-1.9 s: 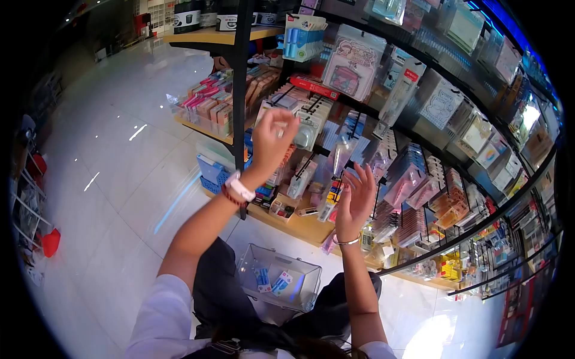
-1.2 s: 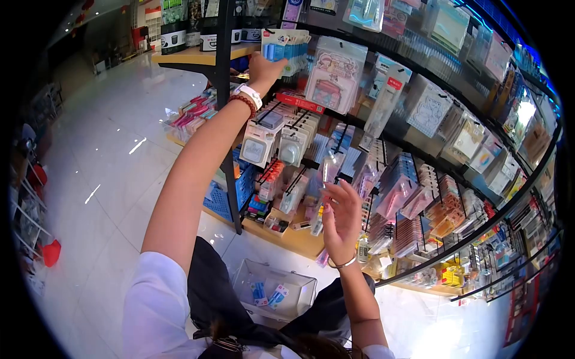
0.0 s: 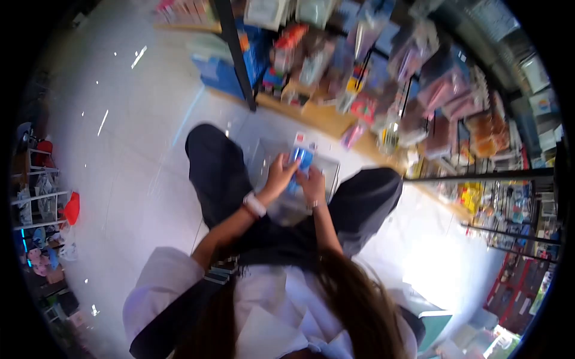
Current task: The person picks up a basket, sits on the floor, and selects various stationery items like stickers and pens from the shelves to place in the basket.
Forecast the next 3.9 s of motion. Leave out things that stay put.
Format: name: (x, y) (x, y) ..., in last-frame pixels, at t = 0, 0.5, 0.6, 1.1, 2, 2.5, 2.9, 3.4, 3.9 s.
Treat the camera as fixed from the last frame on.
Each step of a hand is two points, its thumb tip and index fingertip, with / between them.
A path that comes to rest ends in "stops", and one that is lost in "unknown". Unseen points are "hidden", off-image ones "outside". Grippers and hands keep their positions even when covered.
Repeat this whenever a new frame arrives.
blue stationery blister pack: (302, 155) (289, 185) (290, 181) (296, 186) (296, 186) (296, 186) (296, 186) hidden hidden
blue stationery blister pack: hidden hidden hidden hidden hidden hidden (320, 113) (292, 187) (295, 186)
left hand: (298, 160)/(291, 155) (285, 191)/(284, 187) (285, 191)/(283, 189) (316, 124)/(317, 124) unknown
right hand: (298, 169)/(299, 167) (291, 191)/(292, 193) (294, 187)/(299, 188) (305, 181)/(311, 175) (330, 181)/(331, 176) (321, 174)/(322, 167) (317, 170)/(328, 156) (293, 187)/(294, 191) (296, 191)/(300, 189)

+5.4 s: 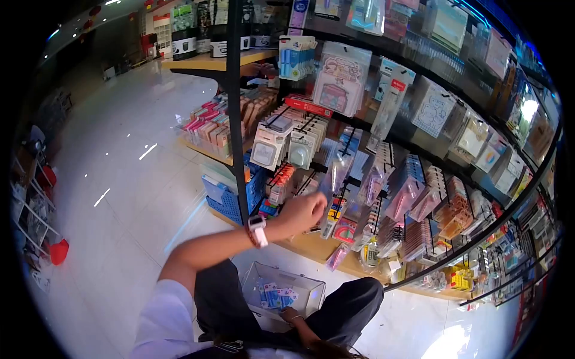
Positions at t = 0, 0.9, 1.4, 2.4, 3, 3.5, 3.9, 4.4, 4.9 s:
blue stationery blister pack: (290, 58) (290, 53) (275, 55) (291, 286) (273, 295) (292, 298) stops
orange stationery pack: (456, 222) (456, 222) (456, 222) (456, 222) (456, 222) (456, 222) (459, 220) (445, 253) (293, 303)
left hand: (326, 191)/(325, 186) (303, 62)/(283, 63) (285, 47)/(286, 54) (353, 338)/(362, 331) outside outside (341, 341)/(359, 338) (349, 311)/(360, 299) (286, 298)/(286, 300)
right hand: (277, 311)/(280, 309) (393, 233)/(395, 215) (300, 83)/(312, 68) (300, 285)/(297, 282) (292, 311)/(288, 303) (326, 296)/(335, 283) (447, 222)/(473, 228) (436, 245)/(442, 247) (290, 299)/(291, 302)

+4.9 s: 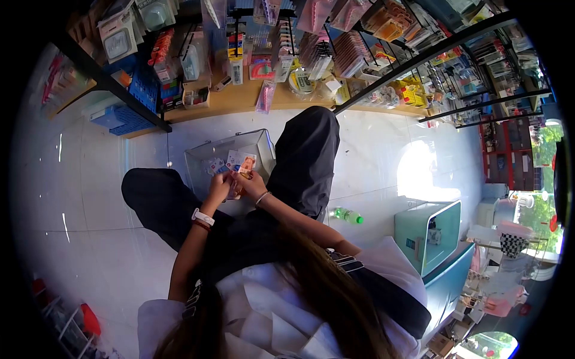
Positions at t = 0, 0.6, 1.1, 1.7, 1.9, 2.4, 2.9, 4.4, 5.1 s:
orange stationery pack: (243, 172) (228, 172) (228, 177) (230, 175) (232, 173) (237, 176) (246, 182) hidden hidden
orange stationery pack: (392, 26) (392, 26) (392, 26) (392, 26) (392, 26) (392, 26) (399, 26) (228, 176) (234, 171)
orange stationery pack: hidden hidden hidden hidden hidden hidden hidden (391, 19) (385, 51)
left hand: (232, 172)/(234, 172) (221, 173)/(225, 173) (224, 178)/(220, 175) (235, 178)/(230, 167) (237, 175)/(237, 165) (251, 173)/(254, 166) (215, 179)/(222, 170) (223, 170)/(230, 166) (232, 172)/(225, 169)
right hand: (236, 170)/(241, 171) (247, 155)/(257, 157) (229, 195)/(226, 192) outside/(164, 354) outside outside (385, 25)/(420, 39) (254, 154)/(249, 157) (370, 37)/(398, 51)

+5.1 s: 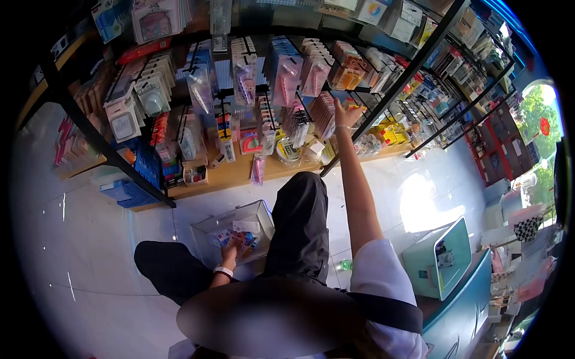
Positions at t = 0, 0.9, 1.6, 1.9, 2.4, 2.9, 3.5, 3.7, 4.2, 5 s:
clear plastic basket: (234, 233) (234, 233) (234, 233) (234, 233) (231, 234) (232, 223) (221, 220) stops
orange stationery pack: (351, 106) (322, 142) (229, 243) (231, 243) (229, 225) (229, 225) (229, 225) hidden hidden hidden
left hand: (237, 241)/(230, 240) (280, 201)/(272, 180) (220, 243)/(218, 243) (232, 259)/(225, 255) (240, 261)/(239, 260) (240, 248)/(238, 248) (228, 234)/(229, 229) (228, 218)/(229, 209) (354, 277)/(363, 268) unknown
right hand: (335, 98)/(362, 102) (327, 126)/(323, 126) (291, 236)/(295, 222) (326, 282)/(331, 277) (298, 275)/(302, 270) (301, 261)/(304, 257) (304, 255)/(306, 249) (307, 251)/(308, 244) (277, 207)/(268, 205) (174, 246)/(165, 234)

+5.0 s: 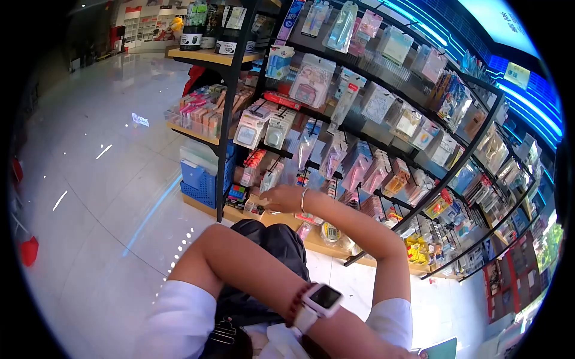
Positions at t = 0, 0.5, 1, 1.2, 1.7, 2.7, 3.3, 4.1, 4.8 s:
clear plastic basket: (255, 250) (255, 250) (255, 250) (255, 250) (255, 250) (260, 250) (262, 246) (262, 240) (263, 239)
pink cartoon sticker pack: (313, 82) (313, 82) (313, 83) (312, 82) (284, 157) (254, 262) stops
left hand: outside (295, 137)/(298, 132) (303, 99)/(296, 93) (304, 93)/(297, 91) (282, 155)/(282, 151) (254, 275)/(253, 270) (252, 267)/(251, 268) (251, 270)/(250, 271) (256, 269)/(256, 270)
right hand: (268, 205)/(264, 198) (325, 117)/(324, 114) (315, 100)/(318, 102) (314, 98)/(321, 100) (295, 167)/(292, 171) (264, 271)/(267, 268) (263, 273)/(263, 273) (261, 278)/(262, 278) (256, 228)/(259, 225)

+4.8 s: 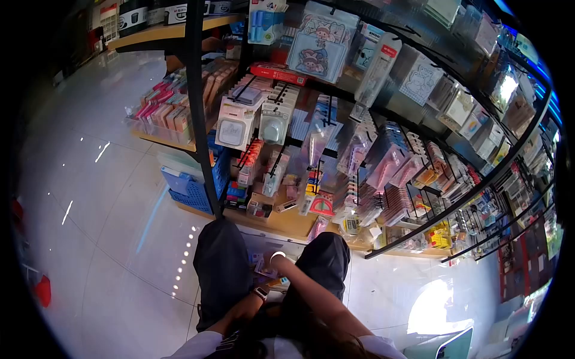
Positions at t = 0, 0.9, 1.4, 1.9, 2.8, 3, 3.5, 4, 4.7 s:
blue cartoon sticker pack: (322, 43) (319, 42) (322, 46) (293, 171) (271, 266) stops
blue cartoon sticker pack: hidden hidden hidden hidden (323, 51) (323, 51) (331, 46) (315, 43) (298, 263)
left hand: (268, 286)/(268, 286) (269, 288)/(269, 288) (271, 287)/(271, 287) (266, 292)/(266, 292) (281, 274)/(274, 272) (329, 205)/(323, 202) (312, 67)/(314, 68) (303, 54)/(301, 48) (279, 256)/(284, 255)
right hand: (261, 250)/(265, 245) (323, 61)/(314, 62) (325, 58)/(321, 61) (305, 181)/(303, 190) (283, 288)/(284, 287) (275, 284)/(276, 281) (278, 276)/(272, 276) (281, 279)/(276, 281) (287, 271)/(281, 279)

